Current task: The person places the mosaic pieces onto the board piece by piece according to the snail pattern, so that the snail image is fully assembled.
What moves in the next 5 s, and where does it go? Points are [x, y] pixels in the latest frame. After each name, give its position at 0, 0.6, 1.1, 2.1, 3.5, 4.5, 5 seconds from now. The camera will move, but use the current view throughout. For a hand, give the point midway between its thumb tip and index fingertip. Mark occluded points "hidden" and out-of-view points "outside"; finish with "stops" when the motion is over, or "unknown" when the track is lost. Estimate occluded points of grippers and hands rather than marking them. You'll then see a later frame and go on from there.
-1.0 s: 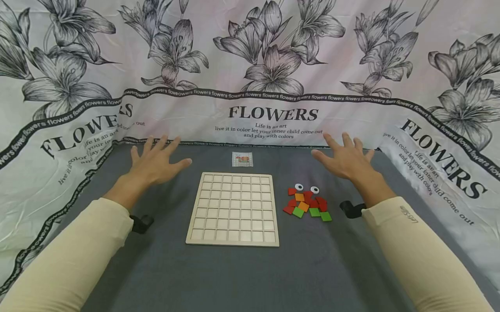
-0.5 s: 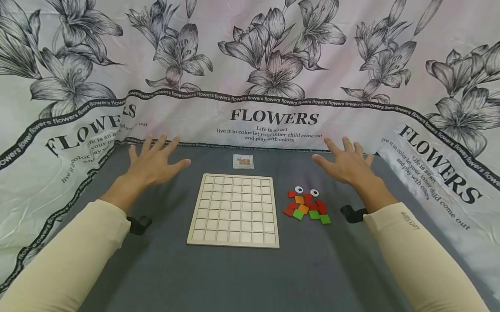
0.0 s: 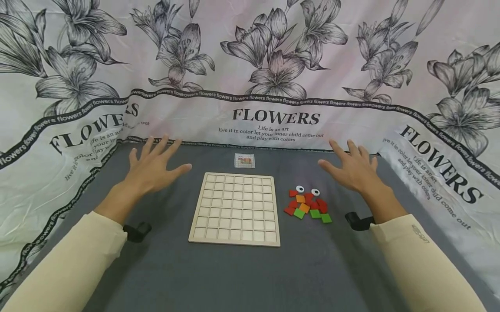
red quarter-circle tile: [321, 203] [321, 203] [321, 203] hidden [329, 202] [313, 178] [279, 171]
left hand: [190, 150] [198, 170] [201, 188] [208, 212] unknown
right hand: [328, 149] [333, 161] [336, 172] [327, 197] [331, 199] [313, 179] [279, 170]

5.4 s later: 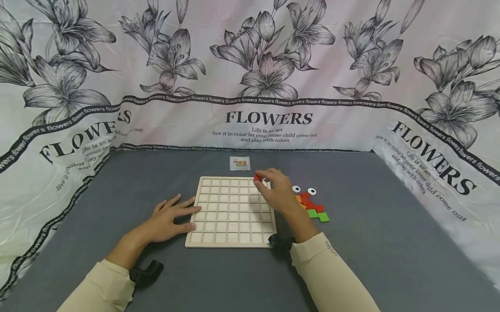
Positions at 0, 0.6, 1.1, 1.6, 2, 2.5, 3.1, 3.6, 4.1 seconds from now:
red quarter-circle tile: [258, 178] [255, 191] [254, 196] [253, 197] stops
right hand: [258, 177] [255, 191] [255, 196] [255, 194] [260, 185] [292, 170] [313, 184] [316, 195] [319, 204]

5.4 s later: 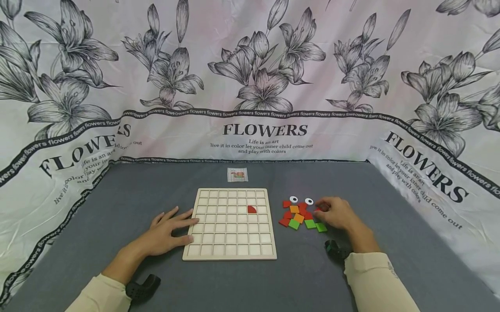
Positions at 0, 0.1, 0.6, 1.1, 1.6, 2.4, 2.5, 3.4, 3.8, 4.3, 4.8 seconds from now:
red quarter-circle tile: [323, 209] [321, 210] [319, 210] [318, 203] [298, 193] [266, 197] [263, 199] [254, 215] stops
right hand: [317, 210] [318, 210] [319, 212] [318, 205] [297, 195] [265, 198] [263, 200] [253, 216] [255, 216] [256, 213] [269, 199]

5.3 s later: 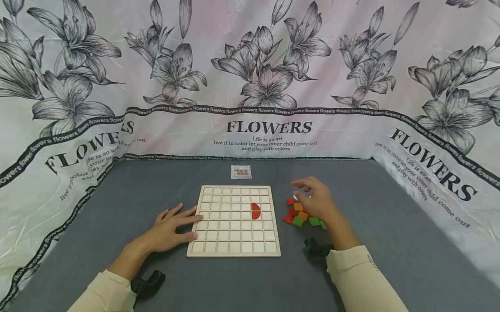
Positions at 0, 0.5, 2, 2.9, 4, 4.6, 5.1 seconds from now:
orange square tile: [298, 206] [298, 206] [295, 193] [277, 185] [246, 194] [246, 204] [246, 206]
right hand: [296, 189] [302, 196] [296, 194] [279, 185] [247, 193] [247, 203] [247, 205]

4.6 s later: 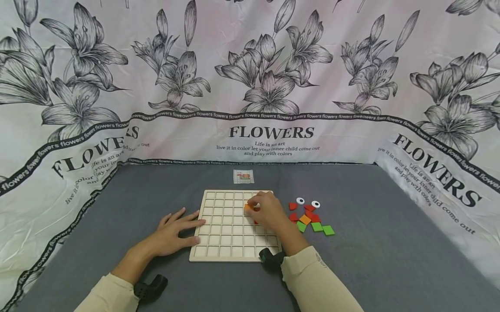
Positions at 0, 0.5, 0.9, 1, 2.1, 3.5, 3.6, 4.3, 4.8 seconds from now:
right hand: [250, 207] [250, 209] [249, 208] [251, 206] [292, 197] [305, 220] stops

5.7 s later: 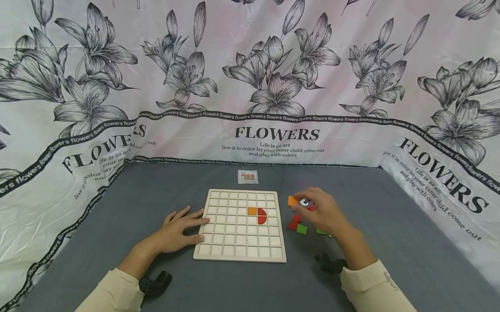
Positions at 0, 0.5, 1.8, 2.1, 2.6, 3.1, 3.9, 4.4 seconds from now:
orange square tile: [293, 201] [272, 196] [252, 218] stops
right hand: [296, 203] [275, 198] [255, 216] [256, 218] [258, 211] [271, 204] [299, 202] [301, 213]

